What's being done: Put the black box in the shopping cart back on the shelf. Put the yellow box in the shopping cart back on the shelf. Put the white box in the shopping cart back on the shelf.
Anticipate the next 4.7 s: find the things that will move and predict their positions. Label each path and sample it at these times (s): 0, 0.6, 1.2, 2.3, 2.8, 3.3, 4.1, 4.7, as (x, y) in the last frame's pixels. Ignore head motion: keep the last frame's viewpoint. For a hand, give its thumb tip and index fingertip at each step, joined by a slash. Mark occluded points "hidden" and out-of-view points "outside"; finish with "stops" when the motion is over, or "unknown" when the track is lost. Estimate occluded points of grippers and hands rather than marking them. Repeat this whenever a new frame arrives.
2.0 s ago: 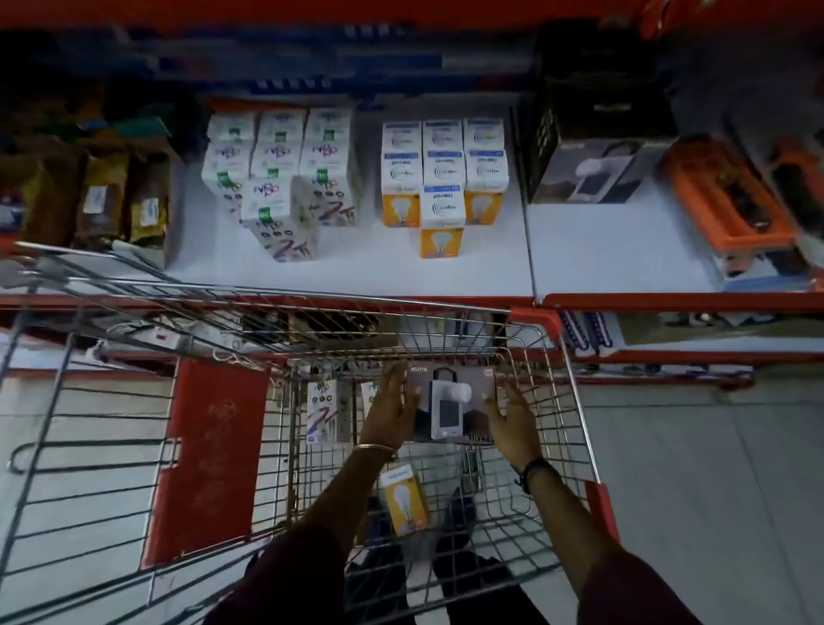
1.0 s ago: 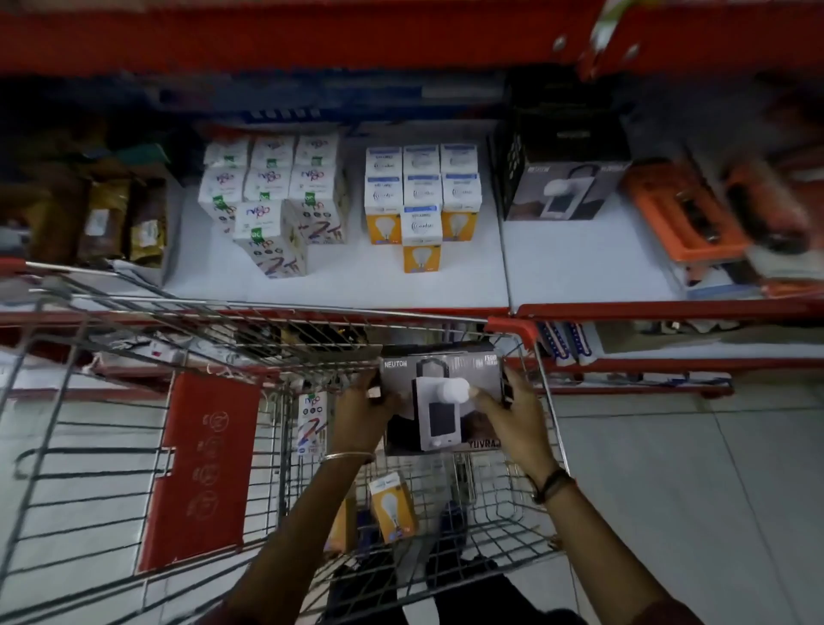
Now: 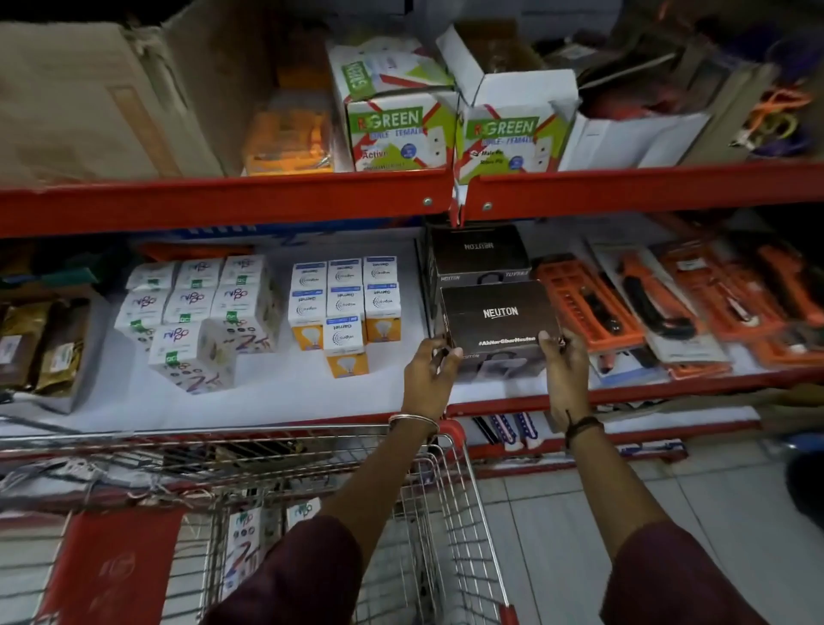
yellow and white bulb box: hidden hidden outside (251, 543) (255, 364) (290, 353) stops
yellow and white bulb box: outside outside outside (339, 541) (383, 360) (388, 348) stops
white Nippo box: (245, 548) (245, 548) (245, 548) (245, 548) (245, 548) (245, 548) (245, 548) (259, 525)
left hand: (458, 351)/(452, 344) (395, 429)/(391, 395) outside/(261, 612) (257, 557)/(243, 518) (282, 384)/(255, 366) (313, 370)/(294, 351) (228, 517)/(214, 497) (263, 524)/(245, 499)
right hand: (541, 335)/(548, 330) (484, 405)/(504, 382) outside/(337, 574) (330, 549)/(360, 509) (366, 392)/(405, 362) (366, 362)/(403, 347) (289, 522)/(317, 498) (286, 537)/(311, 501)

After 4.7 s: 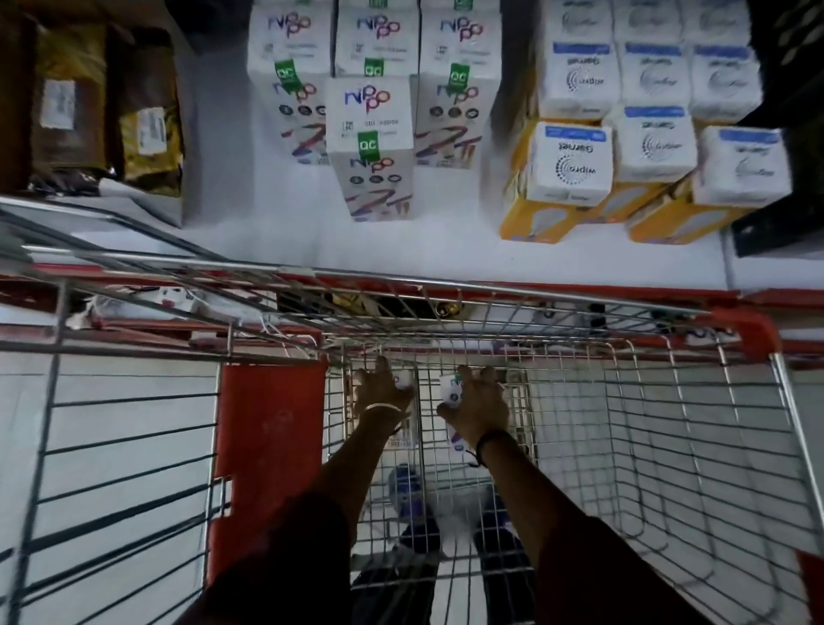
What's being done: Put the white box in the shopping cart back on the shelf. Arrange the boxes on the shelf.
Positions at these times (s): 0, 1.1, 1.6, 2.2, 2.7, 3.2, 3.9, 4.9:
yellow and white bulb box: (558, 180) (558, 180) (558, 180) (558, 180) (558, 180) (558, 180) (558, 180) (573, 156)
yellow and white bulb box: (715, 184) (715, 184) (715, 184) (715, 184) (715, 184) (715, 184) (715, 184) (704, 159)
white Nippo box: (400, 387) (168, 186) (229, 131) (264, 144) (288, 144) (296, 139) (287, 138) (287, 138)
white Nippo box: (455, 402) (590, 196) (469, 153) (468, 147) (456, 147) stops
left hand: (412, 389)/(383, 357) (302, 242)/(114, 186) (305, 171)/(215, 151) (259, 121)/(222, 150) (267, 133)/(259, 160) (267, 117)/(267, 147) (355, 170)/(333, 169) (572, 143)/(545, 143)
right hand: (439, 405)/(460, 370) (499, 274)/(630, 180) (428, 211)/(494, 160) (405, 180)/(521, 183) (467, 140)/(472, 174) (463, 146)/(467, 174) (577, 194)/(558, 204) (731, 145)/(690, 164)

